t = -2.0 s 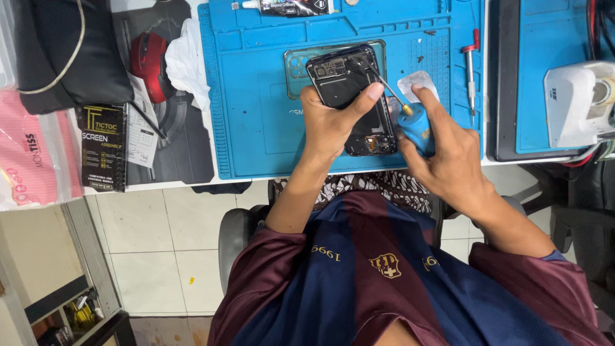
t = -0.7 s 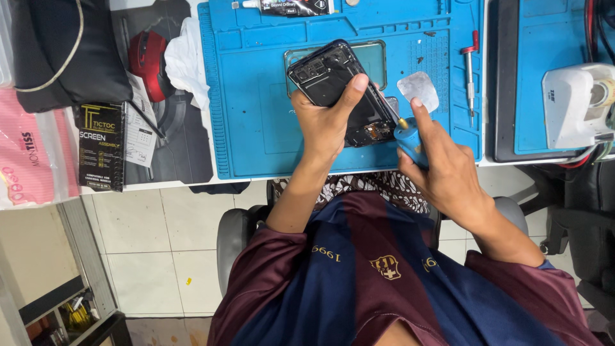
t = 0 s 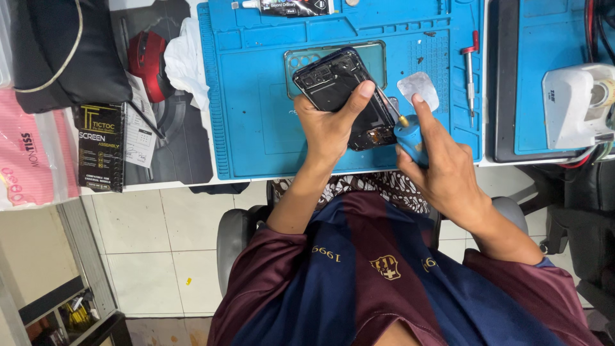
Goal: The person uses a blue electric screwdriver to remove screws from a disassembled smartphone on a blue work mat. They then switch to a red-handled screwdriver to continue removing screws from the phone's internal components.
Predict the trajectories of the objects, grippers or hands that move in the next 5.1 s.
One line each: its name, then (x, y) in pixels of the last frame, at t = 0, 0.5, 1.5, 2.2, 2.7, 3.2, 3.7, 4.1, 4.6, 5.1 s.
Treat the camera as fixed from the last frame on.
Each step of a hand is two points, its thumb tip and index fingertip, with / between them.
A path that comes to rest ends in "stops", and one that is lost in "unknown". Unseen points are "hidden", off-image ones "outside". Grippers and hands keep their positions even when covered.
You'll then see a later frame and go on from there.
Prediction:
disassembled black smartphone: (346, 98) (340, 96) (336, 92) (329, 90) (321, 87) (317, 86) (321, 89) (328, 92) (335, 95) (344, 97)
blue electric screwdriver: (411, 139) (412, 147) (416, 157) (422, 164) (423, 169) (427, 171) (421, 166) (415, 160) (412, 153) (424, 149)
left hand: (368, 85)/(361, 82) (359, 80)/(355, 79) (347, 75)/(346, 75) (334, 70)/(333, 69) (322, 66)/(322, 67) (317, 65)/(317, 67) (322, 68)/(322, 69) (334, 73)/(334, 73) (351, 81)/(350, 76) (362, 88)/(358, 84)
right hand: (398, 152)/(421, 97) (399, 159)/(419, 104) (404, 167)/(422, 116) (408, 174)/(425, 127) (409, 179)/(424, 132) (412, 180)/(428, 134) (409, 175)/(422, 127) (403, 170)/(415, 120) (398, 163)/(412, 111) (408, 158)/(426, 111)

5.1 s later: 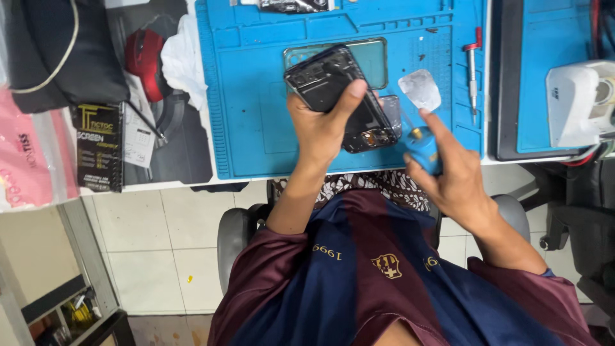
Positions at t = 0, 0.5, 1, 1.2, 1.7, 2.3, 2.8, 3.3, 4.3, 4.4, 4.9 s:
disassembled black smartphone: (341, 98) (346, 103) (353, 108) (352, 107) (359, 114) (361, 115) (363, 110) (351, 97) (350, 101) stops
blue electric screwdriver: (424, 149) (419, 146) (423, 138) (421, 144) (431, 133) (433, 131) (431, 133) (411, 144) (410, 140) (410, 140) (418, 129)
left hand: (359, 88)/(356, 84) (368, 86)/(364, 87) (376, 93)/(374, 89) (374, 90)/(372, 87) (381, 96)/(380, 92) (378, 99)/(383, 91) (376, 92)/(384, 82) (360, 81)/(370, 68) (364, 81)/(368, 77) (364, 81)/(368, 77) (365, 79)/(371, 72)
right hand: (407, 157)/(425, 110) (405, 155)/(420, 106) (410, 148)/(424, 100) (408, 153)/(422, 103) (416, 141)/(436, 90) (417, 139)/(439, 88) (412, 140)/(443, 86) (399, 156)/(421, 103) (396, 151)/(417, 98) (396, 150)/(417, 96) (404, 139)/(423, 86)

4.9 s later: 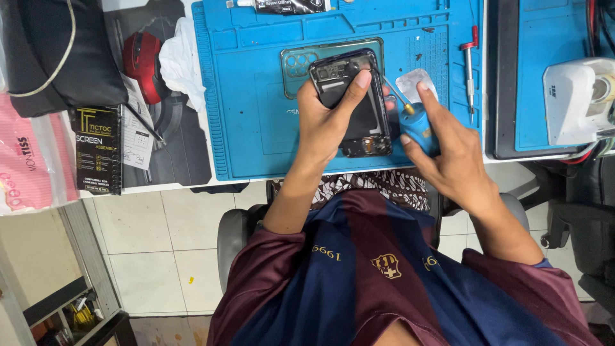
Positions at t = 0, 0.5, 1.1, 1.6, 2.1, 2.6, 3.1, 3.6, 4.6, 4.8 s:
disassembled black smartphone: (353, 103) (350, 106) (355, 107) (355, 111) (353, 111) (352, 112) (351, 111) (345, 109) (318, 116) (334, 116)
blue electric screwdriver: (419, 128) (428, 123) (441, 125) (434, 138) (432, 137) (432, 137) (431, 139) (433, 140) (486, 163) (433, 161)
left hand: (366, 78)/(372, 70) (377, 83)/(377, 79) (382, 95)/(373, 83) (385, 102)/(372, 90) (383, 102)/(370, 91) (382, 106)/(370, 100) (381, 104)/(368, 99) (375, 101)/(366, 92) (349, 108)/(339, 100) (361, 105)/(358, 100)
right hand: (405, 138)/(424, 85) (416, 132)/(429, 83) (432, 139)/(436, 91) (415, 159)/(418, 107) (419, 148)/(418, 112) (421, 151)/(417, 113) (420, 154)/(420, 107) (419, 147)/(434, 106) (464, 162)/(458, 144) (425, 180)/(421, 129)

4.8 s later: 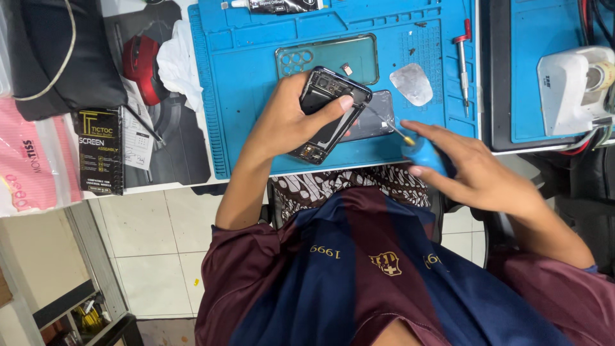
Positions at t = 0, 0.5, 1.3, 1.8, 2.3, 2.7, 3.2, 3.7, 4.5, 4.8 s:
blue electric screwdriver: (425, 157) (426, 135) (429, 130) (432, 123) (424, 120) (422, 119) (432, 126) (430, 125) (422, 127) (430, 129)
left hand: (350, 103)/(348, 98) (346, 108)/(346, 94) (352, 101)/(349, 101) (356, 98)/(348, 79) (359, 104)/(350, 85) (361, 105)/(352, 87) (353, 96)/(346, 81) (354, 103)/(346, 89) (357, 113)/(349, 89) (355, 108)/(346, 83)
right hand: (417, 176)/(411, 125) (416, 152)/(425, 91) (424, 149)/(435, 88) (424, 137)/(436, 82) (417, 133)/(430, 81) (416, 133)/(428, 80) (424, 137)/(438, 86) (423, 138)/(433, 86) (416, 141)/(423, 91) (417, 141)/(430, 91)

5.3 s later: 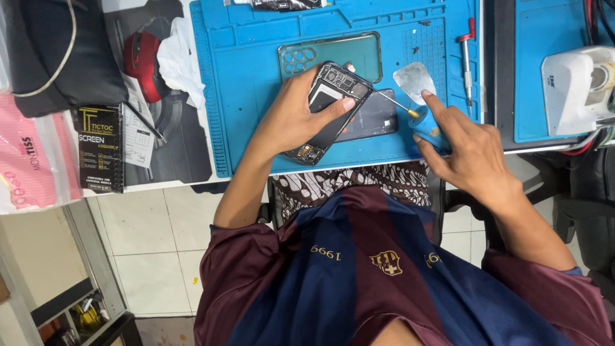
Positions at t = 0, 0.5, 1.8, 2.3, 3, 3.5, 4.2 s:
disassembled black smartphone: (324, 112) (325, 116) (318, 117) (323, 123) (325, 125) (322, 140) (328, 128)
blue electric screwdriver: (429, 127) (426, 127) (417, 139) (418, 133) (409, 128) (432, 112) (409, 132)
left hand: (355, 102)/(349, 72) (357, 110)/(350, 80) (348, 110)/(336, 87) (353, 120)/(348, 81) (357, 123)/(353, 81) (353, 148)/(347, 115) (361, 127)/(355, 96)
right hand: (421, 140)/(427, 92) (418, 140)/(424, 89) (409, 149)/(412, 106) (411, 144)/(415, 96) (402, 140)/(408, 91) (418, 121)/(432, 76) (401, 144)/(407, 99)

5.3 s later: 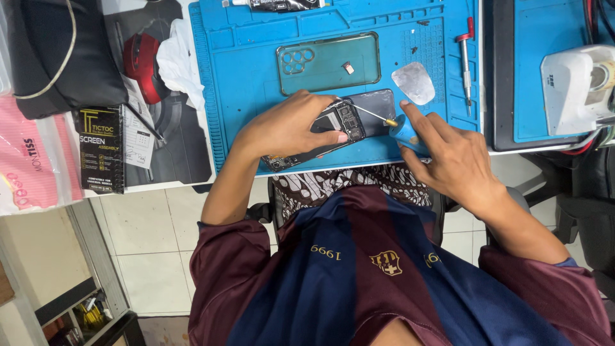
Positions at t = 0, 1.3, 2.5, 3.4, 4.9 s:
disassembled black smartphone: (314, 135) (325, 121) (336, 109) (345, 107) (346, 117)
blue electric screwdriver: (408, 135) (411, 137) (442, 129) (443, 120) (451, 135)
left hand: (346, 140)/(338, 106) (357, 111)/(350, 77) (369, 127)/(362, 77) (375, 122)/(374, 79) (379, 121)/(385, 110)
right hand: (404, 148)/(407, 100) (400, 145)/(409, 106) (423, 141)/(435, 101) (422, 131)/(436, 91) (436, 155)/(433, 111)

